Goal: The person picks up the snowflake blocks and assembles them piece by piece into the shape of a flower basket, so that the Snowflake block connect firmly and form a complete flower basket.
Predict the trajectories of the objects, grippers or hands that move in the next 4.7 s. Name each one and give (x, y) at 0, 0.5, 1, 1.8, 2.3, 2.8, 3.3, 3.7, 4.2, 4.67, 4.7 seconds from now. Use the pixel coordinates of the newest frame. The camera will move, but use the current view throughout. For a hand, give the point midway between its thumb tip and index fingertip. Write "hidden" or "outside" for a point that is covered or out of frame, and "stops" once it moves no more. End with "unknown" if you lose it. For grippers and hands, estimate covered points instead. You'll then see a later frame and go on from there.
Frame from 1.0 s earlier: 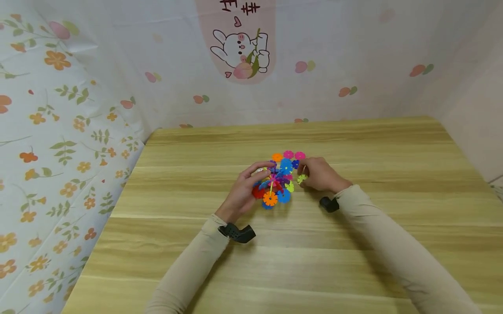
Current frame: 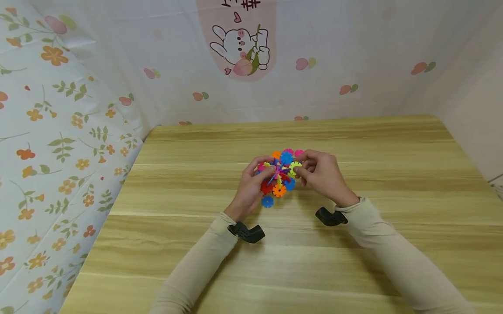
yellow-green snowflake block: (295, 167) (295, 171) (296, 169) (287, 159) (285, 157) (282, 156) (281, 157) (282, 159) (284, 154) (275, 161) (275, 161)
orange snowflake block: hidden hidden hidden (312, 171) (312, 173) (301, 164) (293, 165) (291, 166) (293, 161) (286, 166) (286, 167)
left hand: (276, 163) (280, 164) (274, 162) (277, 173) (275, 172) (274, 174) (275, 172) (277, 173) stops
right hand: (297, 168) (299, 170) (299, 166) (306, 161) (315, 174) (305, 164) (299, 162) (297, 165) (298, 159) (290, 161) (291, 160)

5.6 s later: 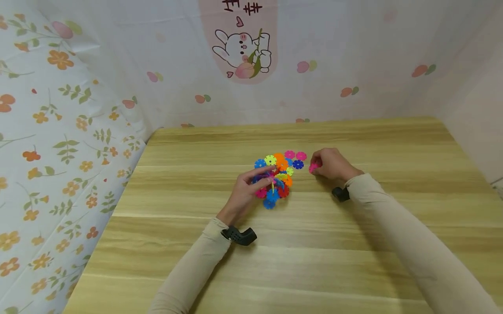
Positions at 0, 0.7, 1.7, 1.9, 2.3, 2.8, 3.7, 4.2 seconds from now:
pink snowflake block: (314, 167) (289, 168) (291, 172) (291, 173) (294, 162) (289, 165) (280, 166) (274, 163)
right hand: (315, 168) (294, 168) (295, 169) (294, 171) (297, 158) (290, 161) (303, 169) (302, 174)

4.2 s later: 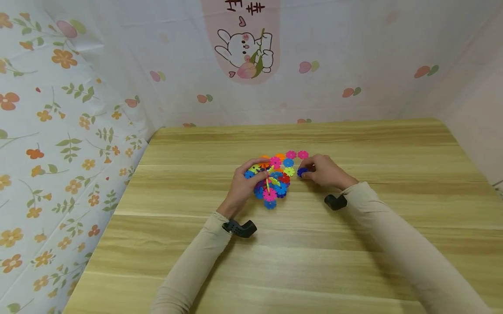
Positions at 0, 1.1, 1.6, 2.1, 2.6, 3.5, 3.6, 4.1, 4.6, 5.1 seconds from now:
pink snowflake block: (275, 162) (279, 162) (279, 165) (281, 168) (279, 162) (262, 158) (264, 158) (265, 159) (266, 162) (264, 158)
dark blue snowflake block: (302, 172) (289, 167) (289, 173) (288, 177) (288, 168) (273, 159) stops
right hand: (303, 174) (291, 168) (291, 172) (291, 175) (290, 169) (296, 170) (295, 172) (298, 177) (297, 172) (294, 158)

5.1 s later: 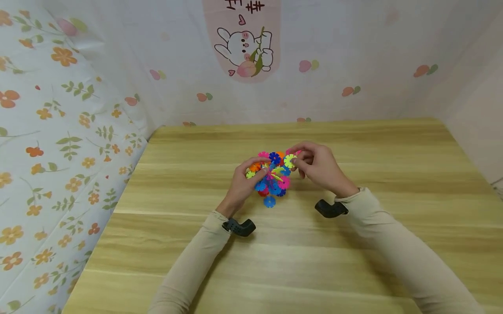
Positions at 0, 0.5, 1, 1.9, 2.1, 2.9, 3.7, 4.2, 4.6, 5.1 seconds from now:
multicolored snowflake block basket: (268, 174) (270, 175) (269, 177) (261, 170) (260, 168) (262, 166) (265, 166) (268, 168) (268, 167) (262, 164)
pink snowflake block: (263, 156) (266, 158) (267, 161) (253, 153) (252, 152) (253, 151) (257, 151) (262, 154) (261, 151) (252, 149)
dark blue snowflake block: (274, 158) (277, 160) (279, 166) (265, 154) (264, 153) (264, 150) (268, 150) (274, 154) (272, 151) (264, 147)
yellow-green snowflake block: (289, 161) (285, 169) (285, 175) (274, 161) (273, 159) (273, 153) (278, 156) (282, 161) (280, 159) (273, 150)
dark blue snowflake block: (281, 191) (281, 191) (281, 191) (281, 191) (281, 191) (284, 193) (283, 167) (283, 173) (282, 171) (276, 161)
left hand: (271, 165) (274, 165) (275, 167) (261, 160) (260, 159) (261, 158) (267, 160) (270, 164) (269, 162) (261, 155)
right hand: (293, 156) (290, 169) (289, 174) (283, 185) (281, 193) (287, 193) (287, 169) (288, 170) (286, 169) (278, 193)

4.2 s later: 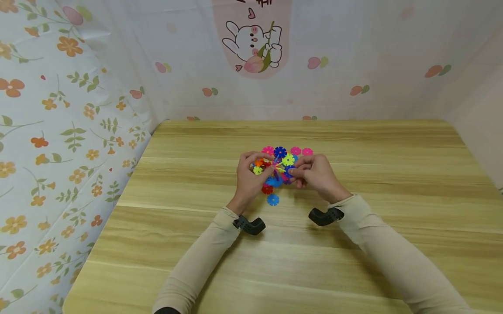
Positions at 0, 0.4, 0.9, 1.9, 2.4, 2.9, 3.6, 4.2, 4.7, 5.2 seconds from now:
multicolored snowflake block basket: (273, 167) (273, 165) (268, 162) (267, 163) (274, 163) (278, 162) (281, 163) stops
pink snowflake block: (268, 152) (267, 150) (258, 146) (256, 148) (264, 148) (269, 146) (275, 147) (278, 148) (269, 147) (275, 146)
dark blue snowflake block: (280, 153) (278, 150) (270, 145) (267, 147) (275, 147) (279, 144) (285, 146) (287, 148) (280, 145) (286, 147)
yellow-green snowflake block: (288, 160) (286, 157) (279, 149) (277, 150) (284, 151) (289, 150) (293, 153) (295, 155) (290, 149) (294, 153)
dark blue snowflake block: (288, 172) (287, 170) (282, 159) (281, 157) (289, 161) (293, 160) (297, 164) (299, 166) (294, 158) (299, 163)
light blue snowflake block: (273, 200) (273, 200) (273, 200) (294, 194) (291, 186) (291, 170) (295, 174) (295, 175) (296, 174) (291, 174)
left hand: (276, 162) (275, 160) (267, 153) (265, 155) (273, 156) (277, 156) (283, 157) (284, 159) (276, 154) (281, 158)
right hand: (294, 169) (292, 168) (282, 192) (298, 198) (292, 191) (295, 175) stops

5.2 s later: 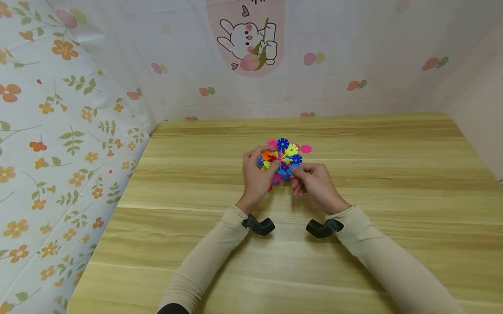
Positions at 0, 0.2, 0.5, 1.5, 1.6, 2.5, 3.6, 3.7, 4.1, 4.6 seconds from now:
multicolored snowflake block basket: (280, 160) (279, 162) (280, 162) (289, 161) (290, 161) (290, 154) (307, 162) (312, 163) (326, 165) (337, 154)
pink snowflake block: (272, 144) (272, 146) (272, 145) (282, 146) (283, 146) (281, 138) (295, 151) (298, 151) (312, 156) (325, 144)
dark blue snowflake block: (283, 144) (282, 146) (281, 145) (291, 145) (292, 144) (290, 134) (305, 146) (309, 148) (321, 150) (333, 139)
yellow-green snowflake block: (292, 150) (292, 152) (290, 151) (300, 149) (300, 150) (300, 138) (317, 148) (320, 150) (333, 152) (343, 140)
dark blue snowflake block: (296, 160) (296, 162) (295, 161) (306, 159) (307, 159) (307, 149) (325, 156) (329, 158) (342, 159) (352, 147)
light blue snowflake block: (289, 171) (288, 172) (287, 171) (302, 170) (302, 170) (306, 162) (323, 168) (327, 169) (341, 169) (351, 156)
left hand: (279, 155) (280, 156) (281, 154) (287, 158) (288, 158) (288, 154) (298, 156) (303, 160) (319, 165) (335, 148)
right hand: (295, 174) (294, 174) (294, 174) (306, 172) (306, 173) (301, 166) (320, 161) (323, 162) (337, 162) (350, 152)

